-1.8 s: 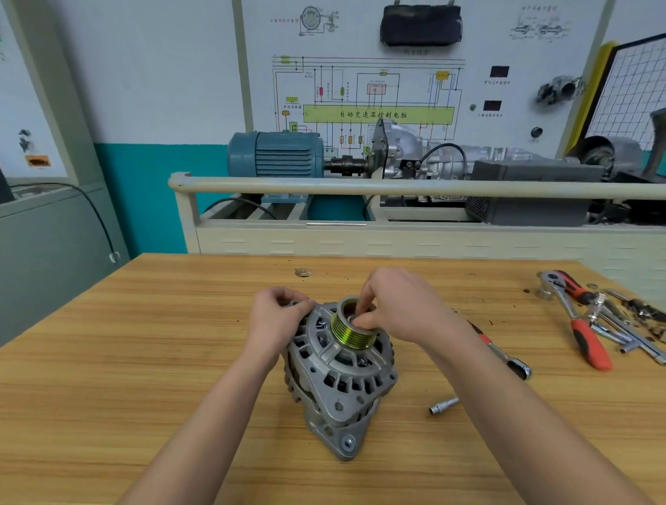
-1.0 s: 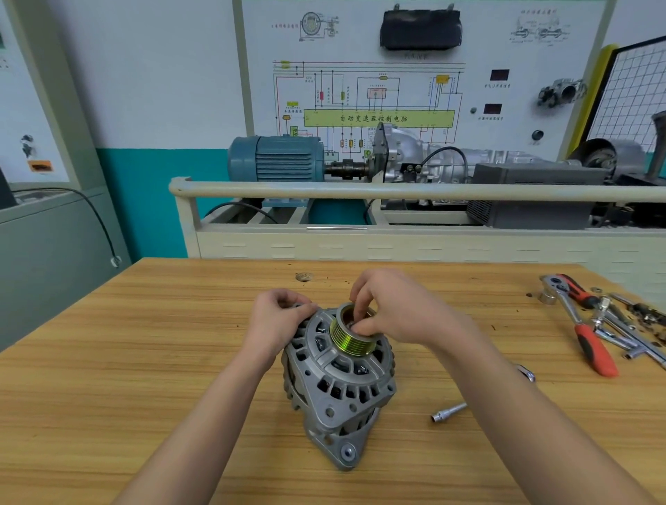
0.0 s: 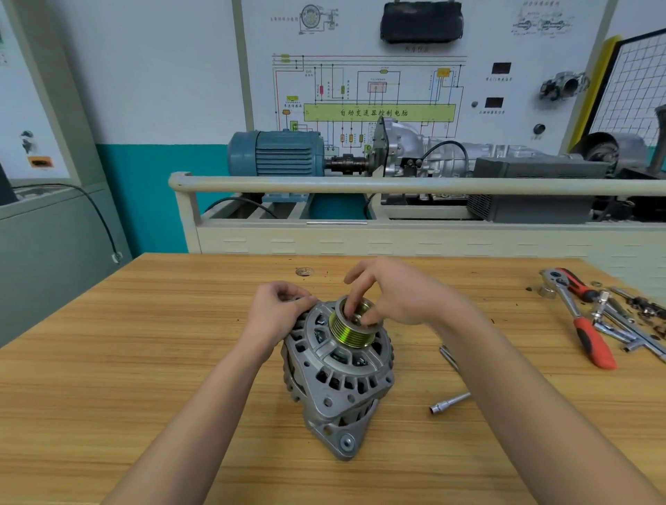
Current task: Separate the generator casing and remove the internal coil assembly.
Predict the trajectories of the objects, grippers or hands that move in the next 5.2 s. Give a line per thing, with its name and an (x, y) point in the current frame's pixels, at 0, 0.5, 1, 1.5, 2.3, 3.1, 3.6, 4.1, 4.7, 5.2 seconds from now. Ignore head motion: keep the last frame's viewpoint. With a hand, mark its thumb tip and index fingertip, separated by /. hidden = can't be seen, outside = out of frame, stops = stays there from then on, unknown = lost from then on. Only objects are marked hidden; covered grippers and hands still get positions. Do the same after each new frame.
silver hex nut: (356, 318) (354, 317) (352, 316) (354, 317) (383, 344) stops
gold grooved pulley: (353, 324) (353, 324) (353, 324) (353, 324) (353, 324) (353, 324) (389, 352) (382, 345) stops
gray vented front casing: (337, 364) (337, 364) (337, 364) (337, 364) (330, 353) (353, 371) (374, 392) stops
gray rear casing with mounting lugs: (339, 429) (339, 429) (339, 429) (339, 429) (341, 424) (363, 440) (368, 444) stops
left hand: (315, 296)/(311, 298) (315, 296)/(310, 297) (316, 296)/(310, 297) (315, 296)/(310, 298) (321, 311)/(313, 322) (362, 318)/(367, 327) (405, 322)/(399, 300) (402, 382)/(379, 333) (391, 379)/(390, 326) (397, 382)/(391, 322)
right hand: (356, 320)/(343, 315) (349, 319)/(345, 310) (344, 317)/(347, 310) (353, 320)/(340, 312) (362, 282)/(348, 310) (396, 320)/(392, 309) (391, 319)/(386, 310) (365, 334)/(369, 322) (375, 340)/(366, 335) (378, 348)/(371, 332)

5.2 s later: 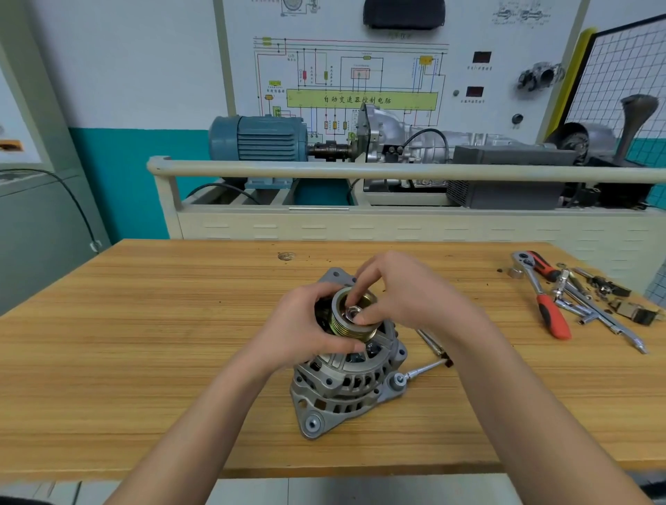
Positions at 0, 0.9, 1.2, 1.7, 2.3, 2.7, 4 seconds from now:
left hand: (366, 348)/(362, 295) (378, 347)/(357, 290) (373, 344)/(352, 294) (365, 342)/(357, 295) (377, 344)/(341, 296) (373, 344)/(344, 301) (360, 342)/(355, 288)
right hand: (349, 318)/(343, 304) (351, 311)/(346, 298) (349, 312)/(339, 303) (354, 310)/(342, 300) (341, 309)/(357, 297) (348, 312)/(353, 296) (351, 320)/(345, 308)

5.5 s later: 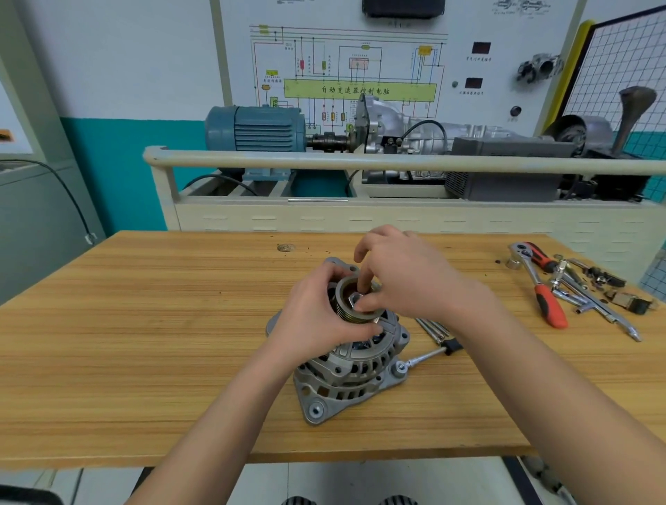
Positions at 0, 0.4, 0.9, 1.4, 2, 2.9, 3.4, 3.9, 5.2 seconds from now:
left hand: (381, 329)/(360, 280) (382, 326)/(361, 283) (370, 334)/(368, 283) (378, 328)/(357, 285) (384, 332)/(366, 276) (369, 330)/(361, 280) (383, 330)/(366, 291) (365, 333)/(368, 291) (362, 333)/(359, 272)
right hand: (345, 303)/(355, 288) (348, 304)/(353, 293) (360, 299)/(346, 288) (346, 299)/(357, 296) (356, 300)/(349, 283) (358, 300)/(342, 283) (351, 304)/(358, 298) (345, 310)/(348, 298) (355, 331)/(346, 266)

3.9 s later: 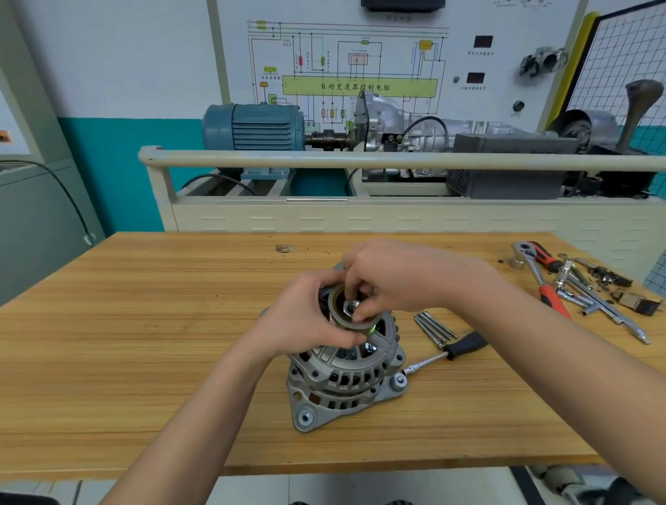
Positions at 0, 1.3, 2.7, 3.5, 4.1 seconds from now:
left hand: (363, 341)/(366, 297) (360, 341)/(357, 278) (352, 344)/(346, 284) (367, 341)/(349, 286) (367, 341)/(351, 288)
right hand: (343, 317)/(345, 304) (353, 341)/(343, 272) (349, 322)/(350, 277) (345, 314)/(336, 297) (351, 305)/(346, 302)

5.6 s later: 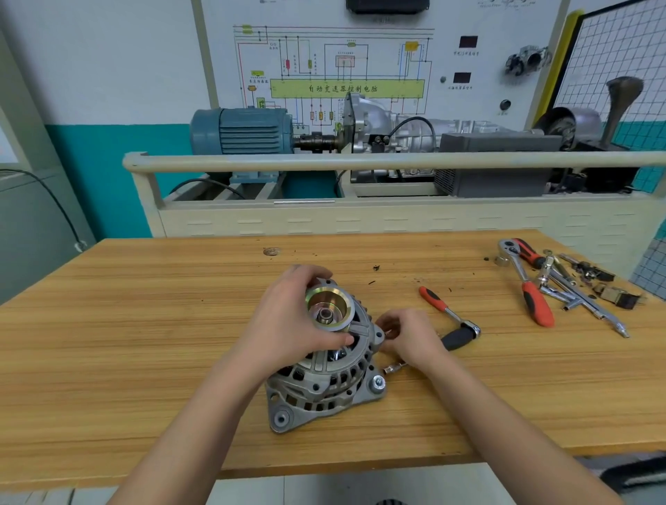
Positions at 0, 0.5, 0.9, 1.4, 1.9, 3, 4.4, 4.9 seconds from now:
silver hex nut: (389, 333) hidden hidden hidden hidden (377, 337) stops
gold grooved pulley: (328, 309) (325, 311) (329, 281) (376, 280) (371, 293) hidden (371, 303) (371, 303)
gray vented front casing: (326, 354) (326, 354) (326, 354) (326, 354) (312, 332) (286, 245) (265, 281) (270, 292)
left hand: (355, 341)/(334, 271) (337, 343)/(314, 261) (337, 313)/(322, 235) (349, 273)/(348, 252) (334, 258)/(327, 270) (310, 304)/(308, 252) (271, 315)/(283, 277) (266, 322)/(285, 292)
right hand: (374, 345)/(373, 322) (322, 341)/(318, 274) (323, 312)/(329, 243) (361, 290)/(376, 259) (355, 305)/(365, 277) (298, 318)/(340, 229) (279, 281)/(294, 290) (285, 294)/(302, 305)

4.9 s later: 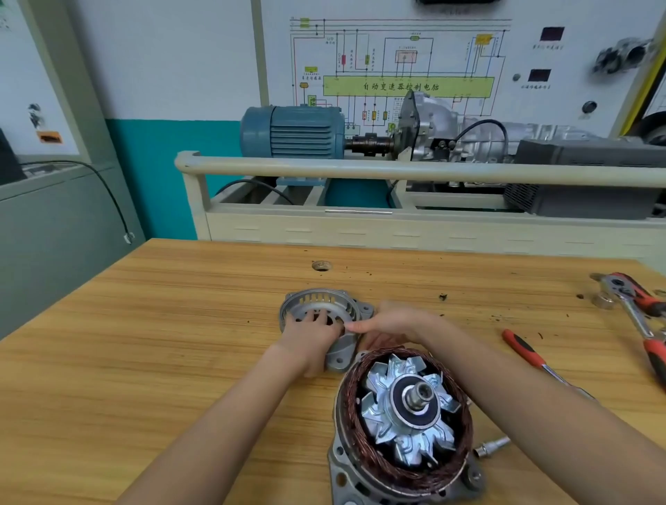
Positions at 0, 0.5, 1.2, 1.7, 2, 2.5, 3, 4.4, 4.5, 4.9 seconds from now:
gray vented front casing: (324, 321) (323, 338) stops
copper stator coil ring: (404, 424) (404, 424) (404, 424) (404, 424) (404, 424) (404, 424) (404, 424) (408, 409) (409, 409) (416, 395)
left hand: (318, 356)/(339, 320) (365, 338)/(371, 313) (426, 460)/(394, 344) (412, 467)/(386, 344) (417, 476)/(390, 366) (418, 472)/(387, 366) (407, 461)/(391, 358) (409, 472)/(378, 344) (416, 468)/(380, 341) (412, 451)/(391, 330)
right hand: (342, 327)/(358, 338) (409, 308)/(396, 305) (424, 459)/(421, 362) (436, 472)/(420, 360) (430, 445)/(418, 367) (434, 442)/(430, 383) (388, 429)/(387, 370) (426, 493)/(425, 355) (424, 486)/(426, 351) (430, 457)/(431, 333)

